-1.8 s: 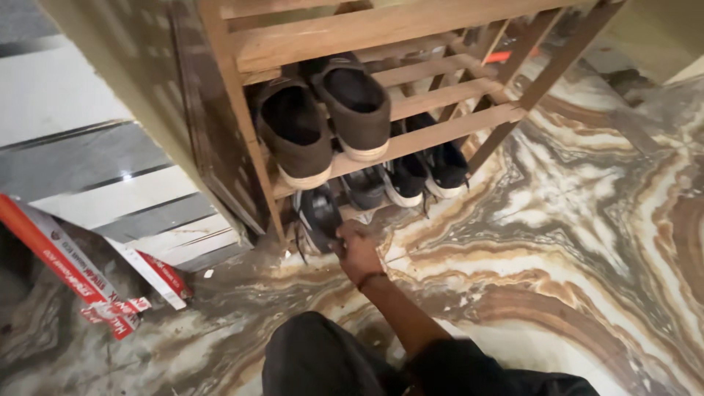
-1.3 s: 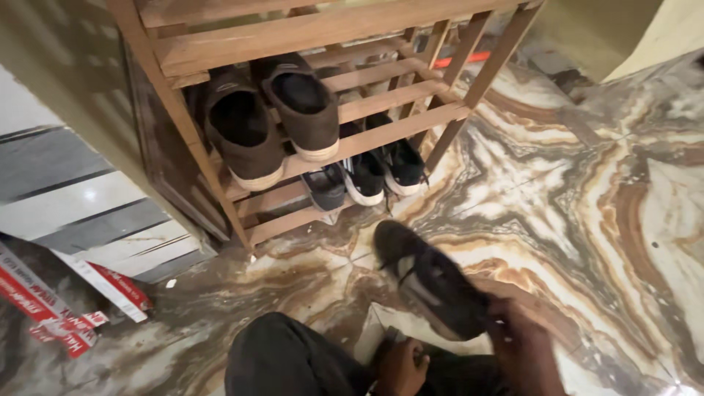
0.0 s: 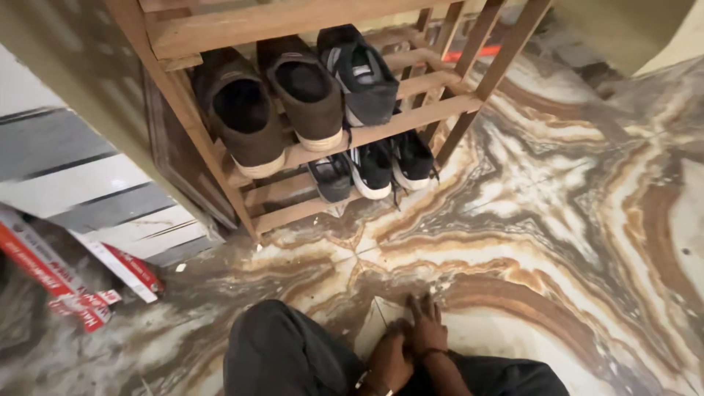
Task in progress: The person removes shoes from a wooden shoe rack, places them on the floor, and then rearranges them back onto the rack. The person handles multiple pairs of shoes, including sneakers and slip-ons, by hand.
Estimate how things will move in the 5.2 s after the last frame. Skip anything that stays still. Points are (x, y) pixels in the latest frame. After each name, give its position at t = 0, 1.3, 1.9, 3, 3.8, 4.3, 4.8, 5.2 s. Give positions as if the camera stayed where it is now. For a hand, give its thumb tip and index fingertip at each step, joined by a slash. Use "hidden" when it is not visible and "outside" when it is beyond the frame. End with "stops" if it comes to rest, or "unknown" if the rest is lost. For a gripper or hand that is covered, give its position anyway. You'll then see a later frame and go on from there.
dark gray lace-up sneaker: (330, 177) (382, 273) (460, 72) (430, 61) stops
brown slip-on shoe: (304, 93) (304, 93) (304, 93) (304, 93) (317, 107) (373, 256) (333, 176) (335, 181)
left hand: (410, 346)/(408, 334) (397, 329)/(378, 322) (479, 128)/(471, 121) (417, 360)/(413, 344) (420, 359)/(410, 347) (419, 358)/(421, 346) (423, 360)/(421, 342) (417, 360)/(414, 348)
right hand: (404, 320)/(411, 293) (404, 330)/(411, 296) (406, 327)/(415, 297) (409, 321)/(414, 292) (319, 144)/(340, 126) (393, 309)/(404, 302) (338, 198)/(343, 184) (403, 280)/(408, 269)

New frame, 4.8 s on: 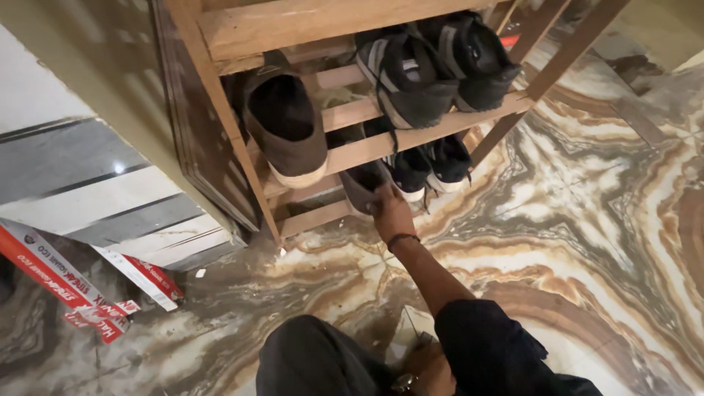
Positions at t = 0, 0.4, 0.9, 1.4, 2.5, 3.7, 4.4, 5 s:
brown slip-on shoe: (284, 121) (284, 121) (284, 121) (308, 154) (305, 182) (307, 197) stops
black sneaker with white sole: (408, 172) (408, 172) (408, 172) (408, 172) (408, 172) (414, 174) (447, 226) (282, 119)
left hand: (462, 374)/(458, 355) (456, 373)/(450, 360) (391, 246)/(365, 216) (369, 249)/(344, 239) (347, 222)/(336, 210) (449, 357)/(442, 345) (453, 359)/(445, 346) (450, 354)/(445, 347)
right hand: (373, 205)/(378, 190) (441, 291)/(445, 279) (448, 340)/(454, 317) (452, 346)/(458, 321) (449, 339)/(456, 313) (413, 195)/(426, 181) (484, 328)/(506, 327) (289, 145)/(307, 117)

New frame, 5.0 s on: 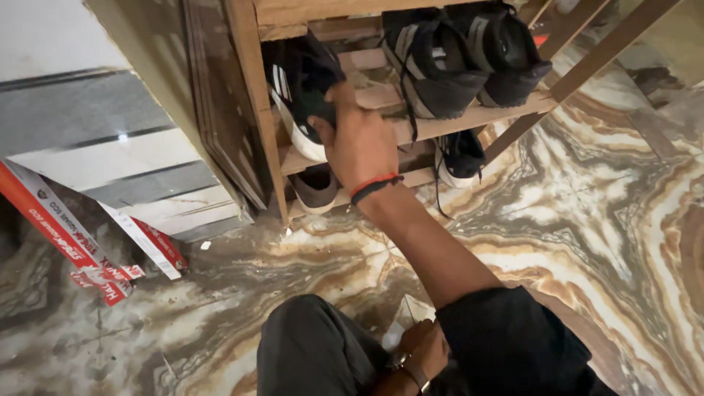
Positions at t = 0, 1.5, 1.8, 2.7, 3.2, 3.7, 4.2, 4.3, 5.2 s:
brown slip-on shoe: (374, 172) (374, 172) (374, 172) (374, 172) (374, 172) (374, 172) (375, 175) (384, 181) (462, 154)
black sneaker with white sole: (460, 157) (466, 154) (481, 231) (387, 71) (371, 80) stops
left hand: (443, 343)/(438, 335) (478, 192)/(483, 178) (495, 263)/(491, 251) (445, 101)/(451, 73) (459, 369)/(453, 353) (461, 359)/(451, 351) (458, 351)/(449, 343) (458, 349)/(448, 342) (461, 346)/(453, 336)
right hand: (313, 120)/(333, 93) (454, 332)/(460, 296) (448, 328)/(454, 296) (448, 331)/(457, 295) (446, 325)/(454, 290) (425, 258)/(432, 231) (383, 196)/(392, 188) (409, 193)/(416, 190) (446, 295)/(457, 271)

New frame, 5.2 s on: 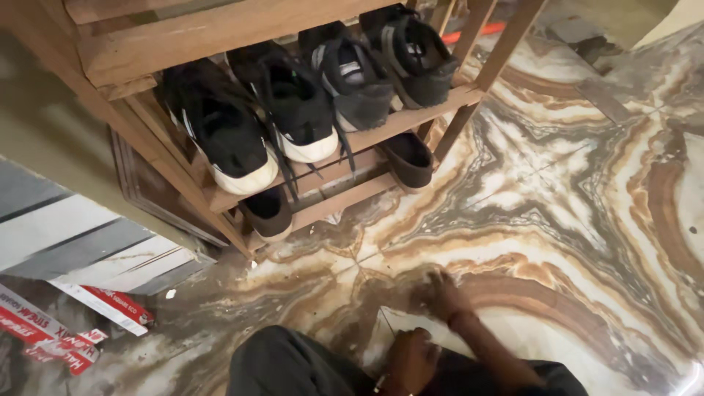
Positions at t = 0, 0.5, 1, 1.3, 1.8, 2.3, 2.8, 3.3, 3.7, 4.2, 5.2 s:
dark gray lace-up sneaker: (411, 56) (411, 56) (411, 56) (411, 56) (411, 56) (411, 56) (411, 56) (429, 101) (390, 272) (342, 180) (345, 178)
brown slip-on shoe: (267, 212) (267, 212) (282, 203) (360, 169) (390, 156) (385, 163) stops
left hand: (437, 347)/(428, 338) (331, 235)/(292, 220) (300, 229)/(294, 227) (377, 196)/(373, 191) (426, 194)/(414, 175) (431, 388)/(423, 360) (440, 380)/(431, 357) (434, 368)/(423, 349) (432, 365)/(422, 351) (430, 363)/(421, 348) (420, 341)/(414, 320)
right hand: (422, 295)/(430, 268) (424, 336)/(435, 290) (428, 341)/(436, 293) (432, 336)/(438, 292) (434, 339)/(440, 291) (432, 332)/(440, 296) (427, 112)/(447, 67) (438, 175)/(459, 171) (412, 327)/(430, 324) (344, 200)/(357, 195) (431, 340)/(443, 297)

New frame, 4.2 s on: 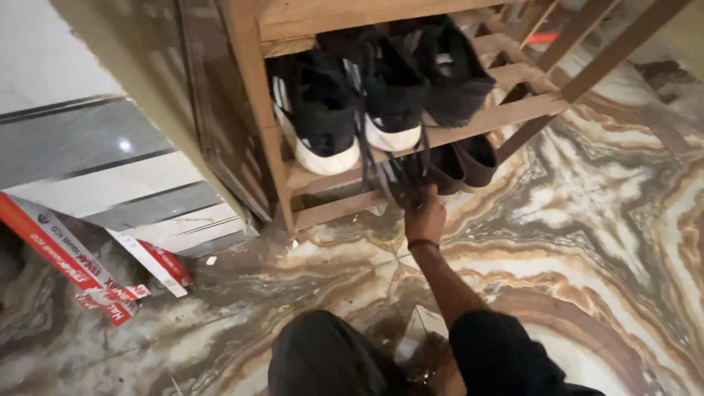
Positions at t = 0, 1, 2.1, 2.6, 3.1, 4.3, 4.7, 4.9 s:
dark gray lace-up sneaker: (445, 72) (445, 72) (475, 205) (382, 268) (360, 186) stops
left hand: (466, 371)/(457, 355) (465, 348)/(460, 326) (510, 302)/(489, 287) (415, 325)/(393, 317) (387, 204)/(376, 193) (480, 385)/(467, 376) (478, 381)/(466, 368) (477, 381)/(465, 368)
right hand: (404, 197)/(418, 193) (464, 348)/(479, 307) (468, 349)/(483, 306) (470, 348)/(486, 306) (472, 351)/(487, 308) (466, 288)/(477, 263) (436, 200)/(454, 176) (442, 195)/(452, 187)

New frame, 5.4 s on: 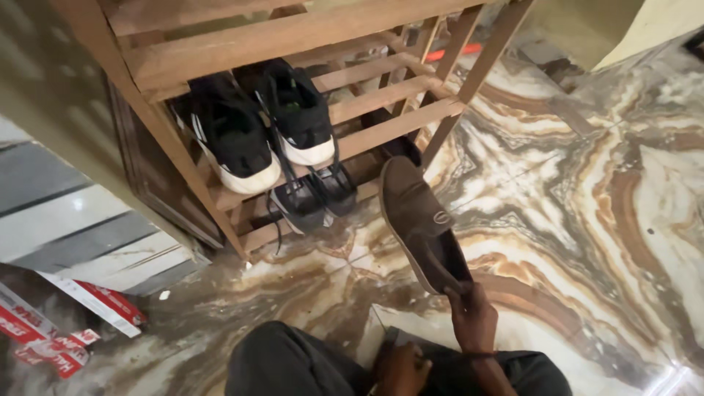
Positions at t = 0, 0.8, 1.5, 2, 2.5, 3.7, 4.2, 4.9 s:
brown slip-on shoe: (400, 147) (400, 147) (400, 147) (400, 147) (410, 164) (423, 74) (412, 80) (412, 80)
brown slip-on shoe: (424, 225) (363, 102) (355, 97) stops
left hand: (430, 363)/(419, 354) (428, 362)/(416, 355) (427, 371)/(415, 361) (431, 230)/(409, 206) (432, 204)/(423, 194) (457, 105)/(446, 84) (437, 353)/(423, 345) (431, 360)/(421, 357)
right hand: (447, 288)/(461, 287) (371, 129)/(389, 114) (417, 336)/(429, 300) (419, 339)/(432, 295) (426, 343)/(438, 296) (421, 341)/(433, 295) (416, 339)/(426, 297) (291, 146)/(308, 106)

